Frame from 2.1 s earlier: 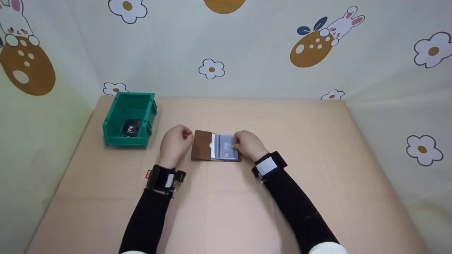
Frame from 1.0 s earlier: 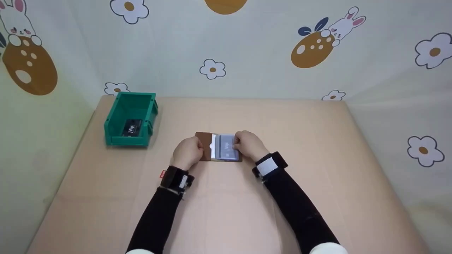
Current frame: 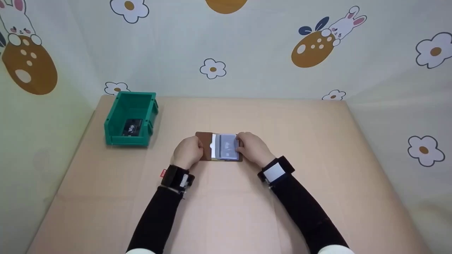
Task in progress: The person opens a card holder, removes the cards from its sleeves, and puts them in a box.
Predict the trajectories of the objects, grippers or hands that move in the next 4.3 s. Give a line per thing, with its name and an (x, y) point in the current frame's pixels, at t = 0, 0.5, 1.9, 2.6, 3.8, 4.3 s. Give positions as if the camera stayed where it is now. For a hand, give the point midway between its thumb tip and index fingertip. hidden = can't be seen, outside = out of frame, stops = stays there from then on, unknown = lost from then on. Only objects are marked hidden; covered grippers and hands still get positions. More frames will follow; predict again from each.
left hand: (197, 152) (198, 153) (198, 152) (198, 153) (220, 152) (219, 151)
right hand: (234, 147) (232, 148) (222, 150) stops

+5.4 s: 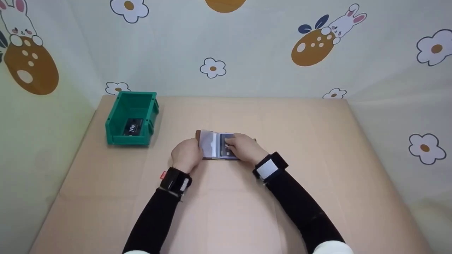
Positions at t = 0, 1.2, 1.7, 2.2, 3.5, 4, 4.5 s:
black VIP card: (227, 145) (227, 145) (227, 145) (228, 146) (221, 145) (209, 145) (208, 145)
left hand: (194, 152) (194, 151) (209, 152) (213, 152) (208, 152) (197, 153) (195, 152)

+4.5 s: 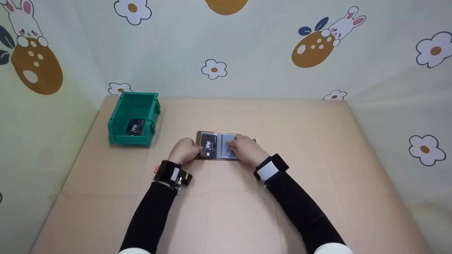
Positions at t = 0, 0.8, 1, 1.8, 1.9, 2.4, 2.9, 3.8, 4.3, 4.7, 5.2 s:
black VIP card: (208, 145) (203, 122) (192, 117) (134, 113) (133, 113) (129, 119) (138, 119) stops
left hand: (196, 152) (190, 132) (178, 127) (124, 125) (123, 125) (117, 126) (123, 127) (184, 141) (199, 151) stops

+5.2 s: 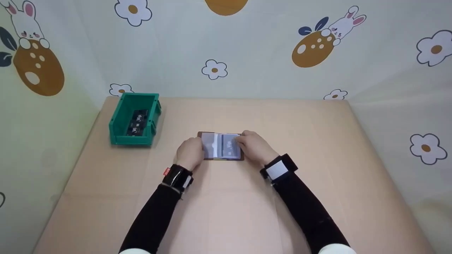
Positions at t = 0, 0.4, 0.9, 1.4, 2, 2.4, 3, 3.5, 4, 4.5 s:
left hand: (198, 152) (197, 152) (197, 153) (198, 153) (198, 153) (206, 151) (219, 153) (220, 153) (214, 151) (202, 150)

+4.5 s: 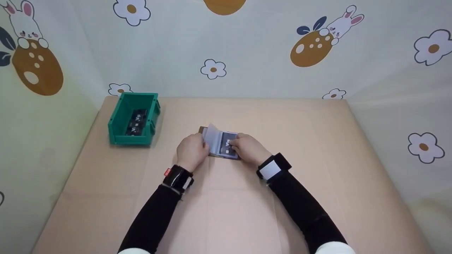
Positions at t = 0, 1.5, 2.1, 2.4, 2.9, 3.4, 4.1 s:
left hand: (201, 149) (196, 154) (196, 155) (197, 155) (197, 155) (201, 152) (214, 151)

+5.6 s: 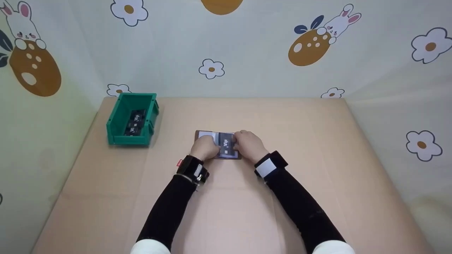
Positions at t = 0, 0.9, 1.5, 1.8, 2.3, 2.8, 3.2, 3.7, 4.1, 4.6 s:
black VIP card: (226, 144) (214, 143) (212, 143) (211, 143) (209, 141) (164, 114) (128, 112) (136, 120) stops
left hand: (214, 150) (203, 151) (200, 152) (199, 152) (196, 149) (151, 128) (120, 127) (124, 130) (124, 130) (146, 128)

